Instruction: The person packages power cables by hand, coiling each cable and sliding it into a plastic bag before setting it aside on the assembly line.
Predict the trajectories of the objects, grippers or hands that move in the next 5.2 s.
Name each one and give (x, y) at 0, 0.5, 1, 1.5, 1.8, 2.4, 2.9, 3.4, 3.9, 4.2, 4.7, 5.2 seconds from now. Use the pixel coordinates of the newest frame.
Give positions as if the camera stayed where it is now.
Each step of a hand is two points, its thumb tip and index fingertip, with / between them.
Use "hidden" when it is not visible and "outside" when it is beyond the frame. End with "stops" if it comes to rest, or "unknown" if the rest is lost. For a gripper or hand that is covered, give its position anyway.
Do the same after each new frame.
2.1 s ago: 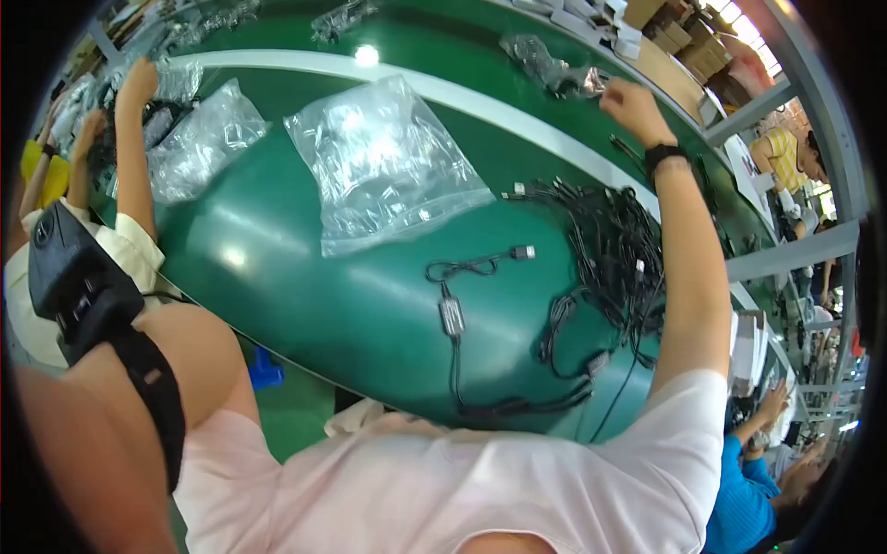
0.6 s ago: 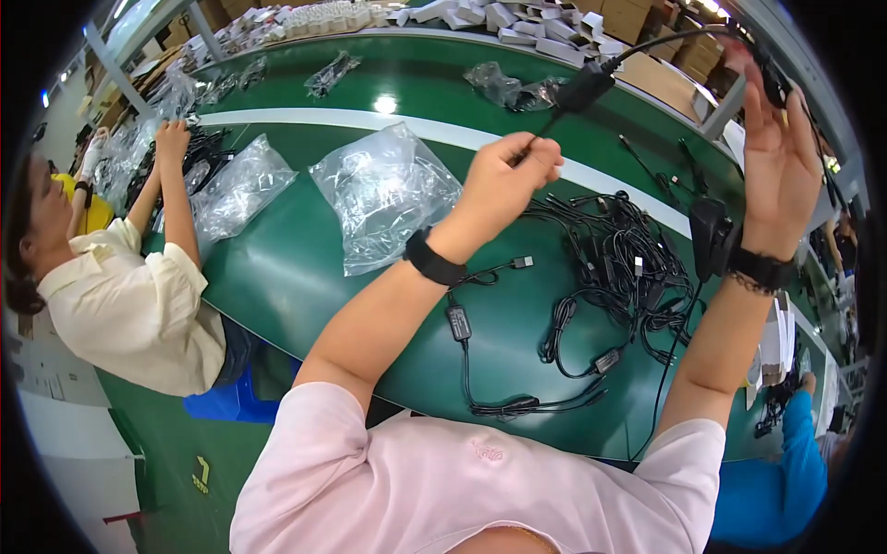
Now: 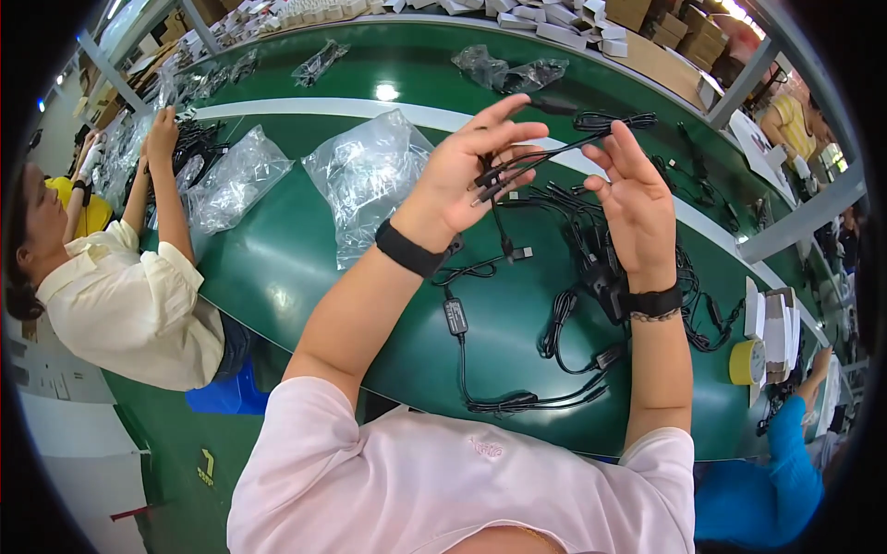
black power cable with inline adapter: (561, 136) (567, 152) (495, 165) (509, 174) (504, 188) (545, 165) (617, 173) (535, 140) (594, 152) (495, 172) (470, 191) (493, 180)
large clear bag of small bags: (369, 180) (369, 180) (369, 180) (369, 180) (369, 180) (369, 180) (369, 180) (369, 180) (369, 180) (393, 181) (414, 177) (407, 162)
left hand: (499, 118)/(519, 102) (439, 95)/(431, 112) (374, 75)/(384, 107) (415, 85)/(447, 98) (418, 80)/(428, 103) (464, 118)/(487, 130) (558, 205)/(556, 173) (549, 162)/(551, 157) (444, 218)/(452, 200) (388, 221)/(413, 208) (419, 207)/(432, 193) (355, 131)/(352, 133)
right hand: (612, 178)/(613, 125) (610, 224)/(604, 166) (549, 199)/(538, 174) (538, 215)/(519, 180) (537, 214)/(519, 192) (590, 169)/(584, 139) (631, 155)/(619, 129) (547, 196)/(550, 153) (599, 164)/(579, 148) (507, 164)/(482, 164) (478, 179)/(461, 188) (497, 169)/(483, 175)

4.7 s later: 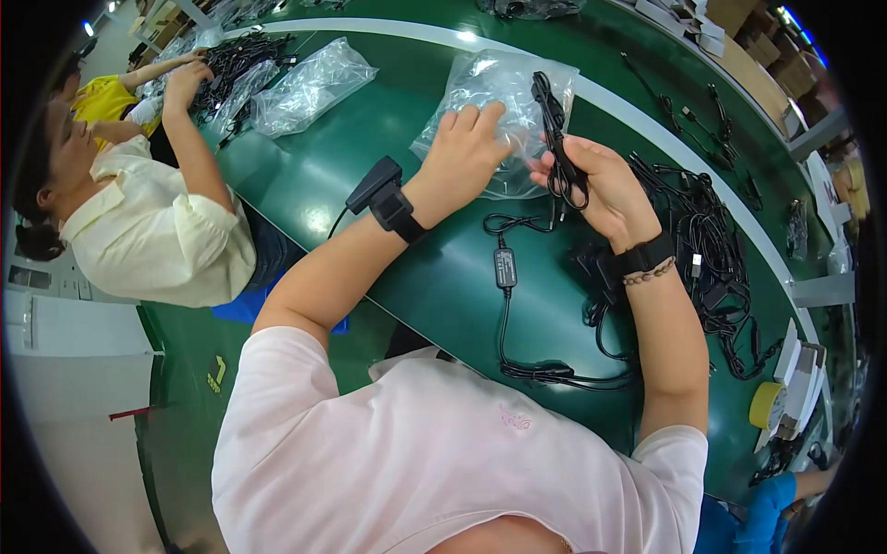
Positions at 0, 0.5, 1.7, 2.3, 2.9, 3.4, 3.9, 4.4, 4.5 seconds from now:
black power cable with inline adapter: (557, 145) (581, 140) (697, 114) (540, 154) (559, 125) (548, 118) (561, 128) (579, 124) (588, 118)
small clear plastic bag: hidden (437, 152) (586, 107) (462, 86) (453, 81) (425, 79) (437, 91) (432, 62) (436, 81)
large clear bag of small bags: (499, 118) (493, 101) (486, 105) stops
left hand: (498, 152)/(515, 139) (441, 55)/(437, 57) (516, 126)/(518, 116) (463, 91)/(439, 84) (493, 110)/(493, 86) (496, 113)/(494, 72) (519, 124)/(533, 96) (502, 102)/(511, 87) (510, 120)/(520, 98)
right hand: (569, 135)/(547, 141) (587, 129)/(571, 132) (703, 96)/(683, 77) (595, 194)/(581, 162) (594, 156)/(579, 148) (581, 134)/(552, 130) (581, 138)/(563, 126) (606, 137)/(584, 125) (611, 141)/(582, 127)

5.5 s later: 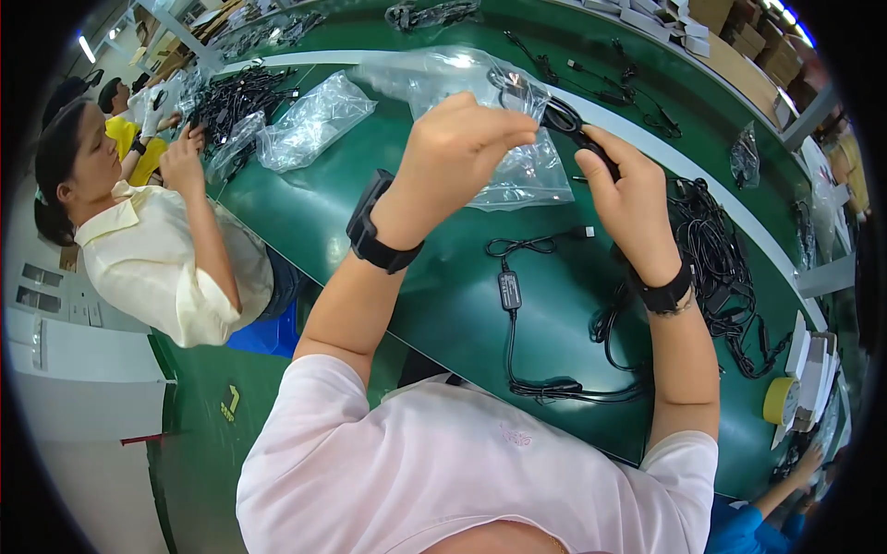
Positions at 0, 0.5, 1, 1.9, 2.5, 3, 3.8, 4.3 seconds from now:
black power cable with inline adapter: (557, 116) (572, 147) (579, 153) (672, 56) (603, 55) stops
small clear plastic bag: (457, 80) (528, 108) (567, 144) (670, 52) (603, 53) stops
black power cable with inline adapter: (635, 86) (635, 86) (635, 86) (635, 86) outside (581, 51) (526, 128) (519, 125)
left hand: (522, 143)/(526, 132) (571, 192)/(577, 186) (597, 211)/(611, 212) (495, 122)/(495, 107) (473, 121)/(469, 100) (584, 111)/(578, 102) (510, 51)/(512, 57) (506, 47)/(505, 63)
right hand: (583, 157)/(587, 131) (596, 142)/(566, 140) (598, 152)/(583, 122) (685, 81)/(684, 77) outside (685, 13)/(675, 7) (571, 187)/(573, 159) (550, 188)/(541, 157)

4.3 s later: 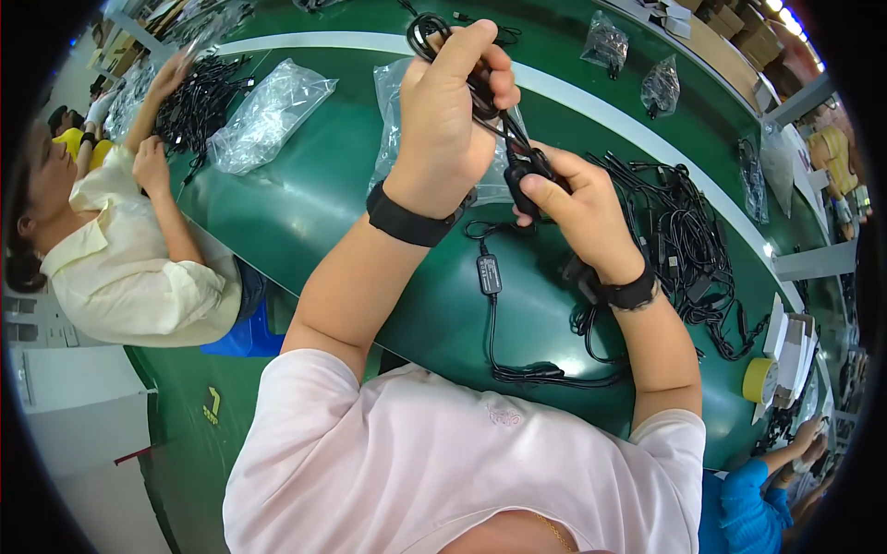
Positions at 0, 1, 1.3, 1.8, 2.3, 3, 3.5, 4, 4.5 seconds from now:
black power cable with inline adapter: (492, 111) (541, 102) (506, 133) (517, 128) (481, 81) (482, 85) (478, 85) (547, 38) (644, 76)
small clear plastic bag: hidden hidden hidden hidden hidden (451, 143) (391, 143) (441, 111) (506, 100)
large clear bag of small bags: (437, 132) (437, 132) (434, 113) (400, 103) (375, 109) (415, 104) (408, 130) (364, 127) (364, 127)
left hand: (484, 30)/(481, 47) (432, 172)/(440, 158) (428, 161)/(458, 141) (429, 145)/(422, 144) (418, 153)/(423, 133) (440, 143)/(449, 136) (355, 109)/(361, 112) (404, 51)/(417, 46) (487, 61)/(463, 42)
right hand: (526, 180)/(515, 145) (573, 129)/(557, 106) (527, 150)/(517, 140) (539, 153)/(525, 136) (513, 92)/(490, 73) (501, 101)/(490, 92) (497, 103)/(487, 93) (585, 67)/(558, 36) (665, 160)/(649, 98)

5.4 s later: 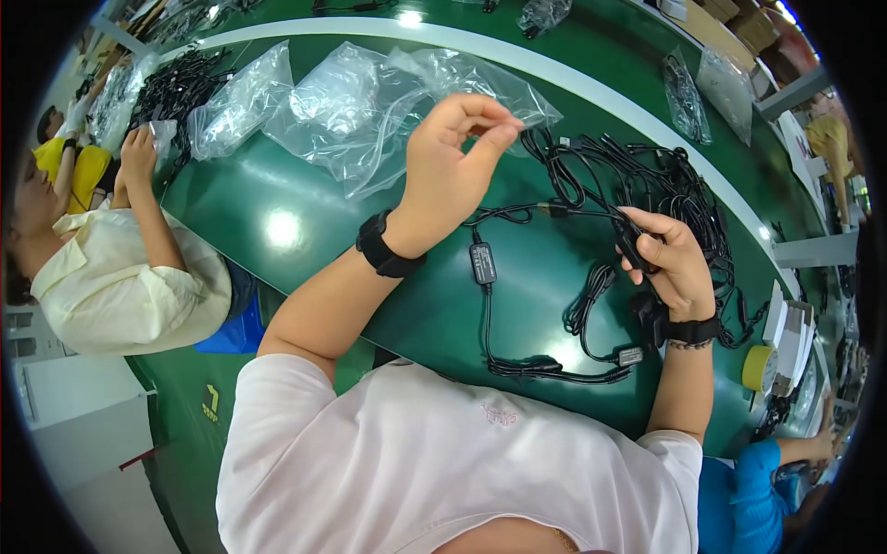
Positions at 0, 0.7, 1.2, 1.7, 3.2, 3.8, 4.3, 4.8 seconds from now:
black power cable with inline adapter: (593, 201) (606, 175) (568, 193) (528, 120) (504, 7) stops
small clear plastic bag: (488, 91) (497, 109) (516, 136) (508, 100) (503, 5) stops
black power cable with inline adapter: hidden hidden hidden hidden (577, 127) (586, 130) (656, 170) (589, 130)
left hand: (509, 129)/(501, 112) (517, 155)/(528, 136) (552, 191)/(560, 178) (569, 196)/(575, 193) (437, 123)/(435, 115) (498, 161)/(501, 143) (589, 233)/(576, 123) (464, 17)/(474, 87)
right hand: (641, 238)/(623, 210) (643, 209)/(620, 187) (591, 231)/(586, 195) (560, 172)/(561, 130) (565, 76)/(558, 65) (629, 170)/(632, 161) (746, 111)/(731, 107) (628, 146)/(611, 111)

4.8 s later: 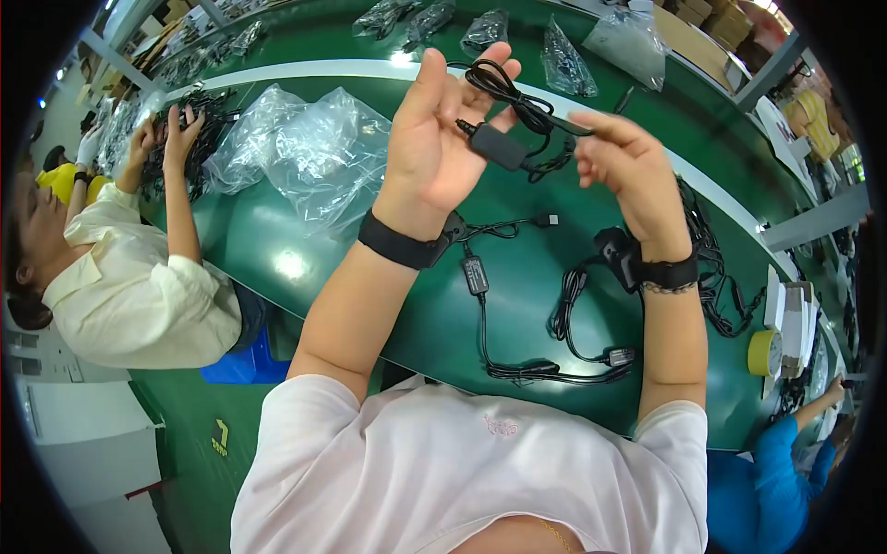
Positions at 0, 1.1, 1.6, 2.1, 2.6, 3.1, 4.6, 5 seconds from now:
black power cable with inline adapter: (524, 122) (475, 151) (440, 142) (488, 141) (494, 132) (491, 152) (465, 173) (475, 163)
large clear bag of small bags: (333, 155) (333, 155) (333, 155) (333, 155) (333, 155) (333, 155) (451, 125) (449, 132)
left hand: (439, 53)/(451, 108) (453, 107)/(474, 117) (434, 116)/(431, 99) (502, 143)/(514, 136) (533, 147)/(501, 122) (442, 180)/(429, 163) (427, 155)/(419, 158) (417, 173)/(410, 173)
right hand: (586, 144)/(570, 117) (517, 186)/(505, 189) (528, 161)/(520, 181) (545, 154)/(534, 138) (519, 180)/(506, 143) (559, 157)/(540, 140) (464, 173)/(462, 181) (473, 160)/(470, 166)

